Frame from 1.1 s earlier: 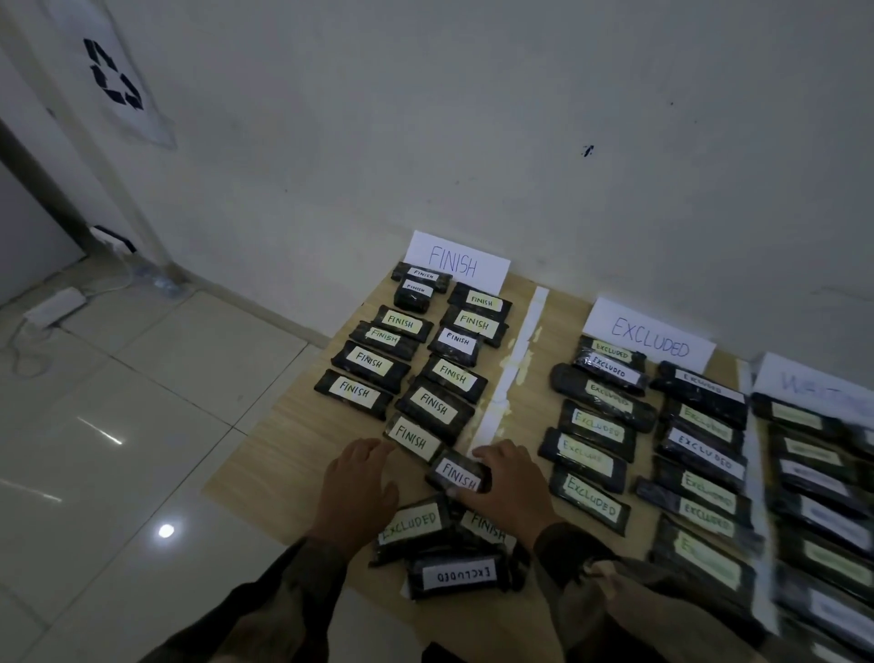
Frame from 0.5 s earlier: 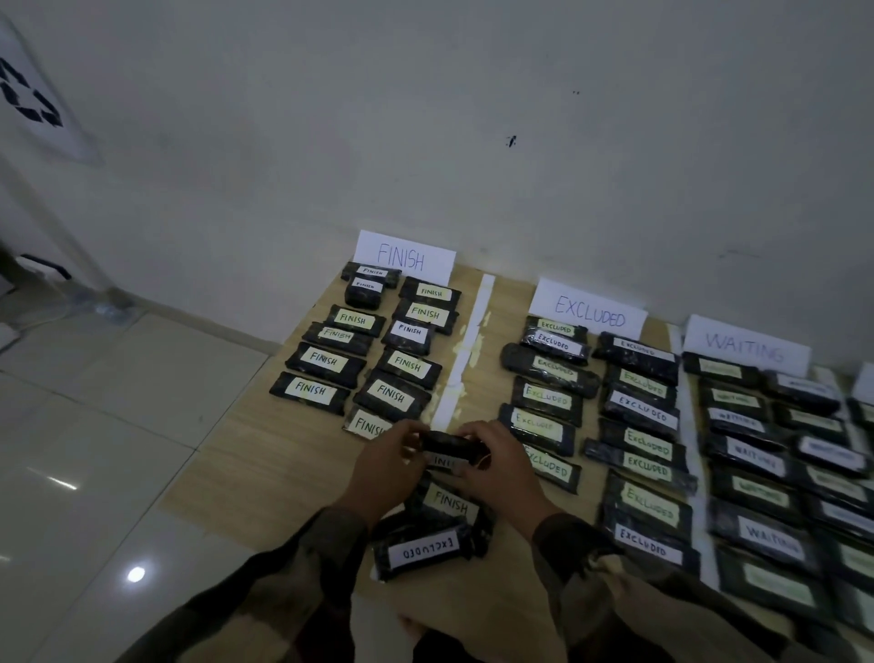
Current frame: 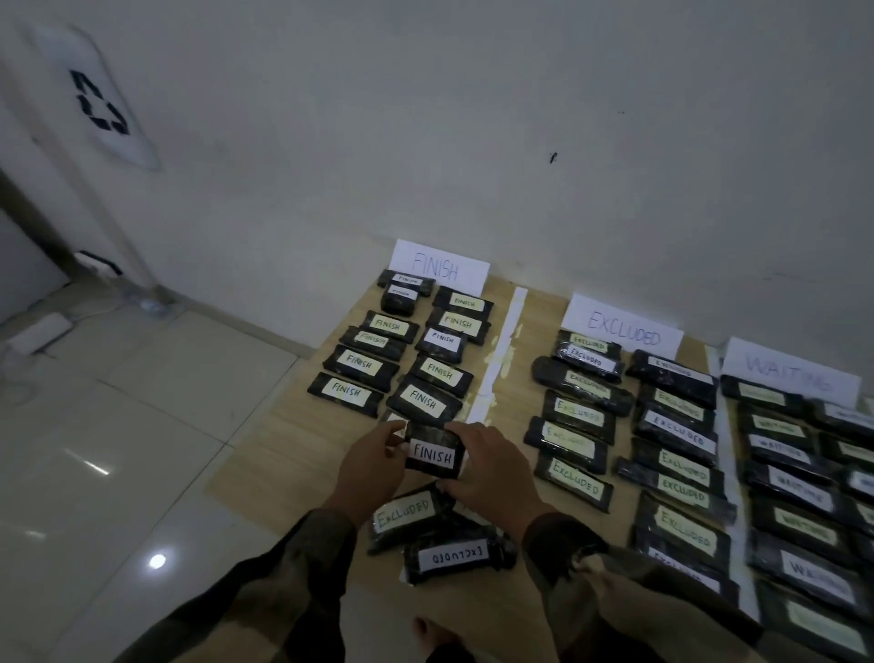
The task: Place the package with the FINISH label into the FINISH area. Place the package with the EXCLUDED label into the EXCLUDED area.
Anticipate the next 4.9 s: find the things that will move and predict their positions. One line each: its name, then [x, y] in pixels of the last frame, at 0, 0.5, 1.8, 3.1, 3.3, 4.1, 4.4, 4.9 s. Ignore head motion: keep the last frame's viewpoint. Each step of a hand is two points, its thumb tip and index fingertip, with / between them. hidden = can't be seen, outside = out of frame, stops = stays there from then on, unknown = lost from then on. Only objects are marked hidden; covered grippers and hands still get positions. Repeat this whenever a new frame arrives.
small black package with white FINISH label: [433, 451] [348, 431] [332, 427] stops
black package with yellow EXCLUDED label: [407, 514] [407, 514] [412, 511] [535, 496] [567, 509] [582, 515] stops
left hand: [402, 441]/[401, 421] [314, 483]/[305, 444] [388, 509]/[391, 471] [483, 482]/[487, 452] [505, 503]/[510, 470] [477, 483]/[492, 459] [457, 490]/[469, 462] [463, 499]/[471, 456]
right hand: [436, 477]/[447, 423] [344, 457]/[371, 415] [423, 508]/[436, 476] [534, 526]/[558, 477] [567, 533]/[591, 490] [531, 536]/[536, 503] [512, 538]/[523, 510] [511, 527]/[504, 472]

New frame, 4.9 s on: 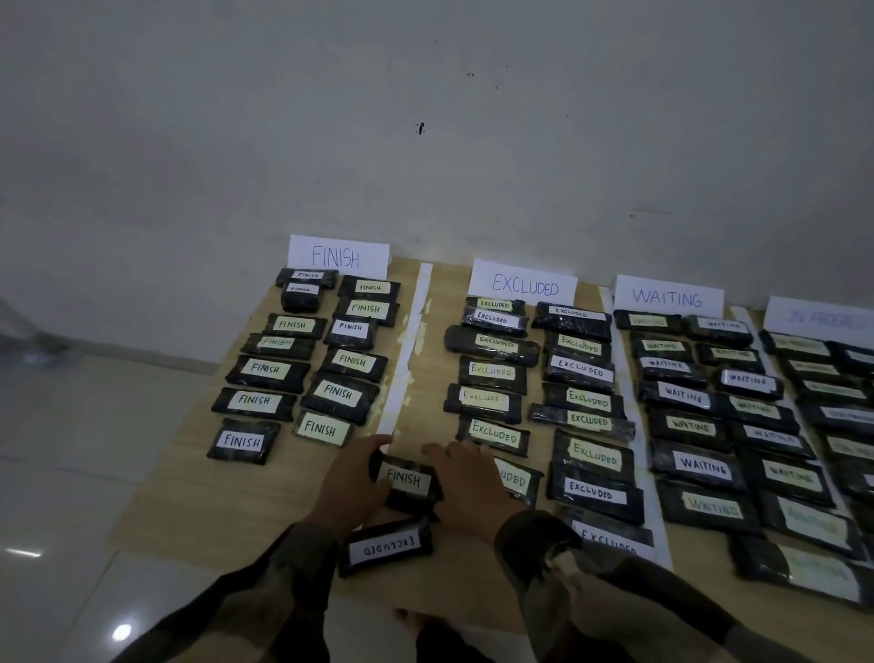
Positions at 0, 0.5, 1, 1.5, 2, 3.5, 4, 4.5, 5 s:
black package with yellow FINISH label: [407, 481] [413, 449] [374, 438] [307, 455] [299, 466] [309, 474] stops
black package with white EXCLUDED label: [385, 545] [385, 545] [385, 545] [385, 545] [385, 545] [406, 491] [461, 505] [483, 520] [484, 518]
left hand: [387, 479]/[390, 435] [391, 436]/[386, 428] [340, 439]/[333, 407] [273, 508]/[264, 465] [260, 521]/[252, 480] [415, 504]/[409, 498] [429, 539]/[398, 482] [421, 614]/[415, 538] [437, 592]/[440, 522]
right hand: [437, 493]/[424, 443] [438, 462]/[428, 416] [397, 472]/[400, 426] [330, 497]/[346, 448] [317, 498]/[337, 449] [411, 531]/[418, 470] [478, 527]/[472, 482] [517, 524]/[498, 485] [512, 561]/[503, 512]

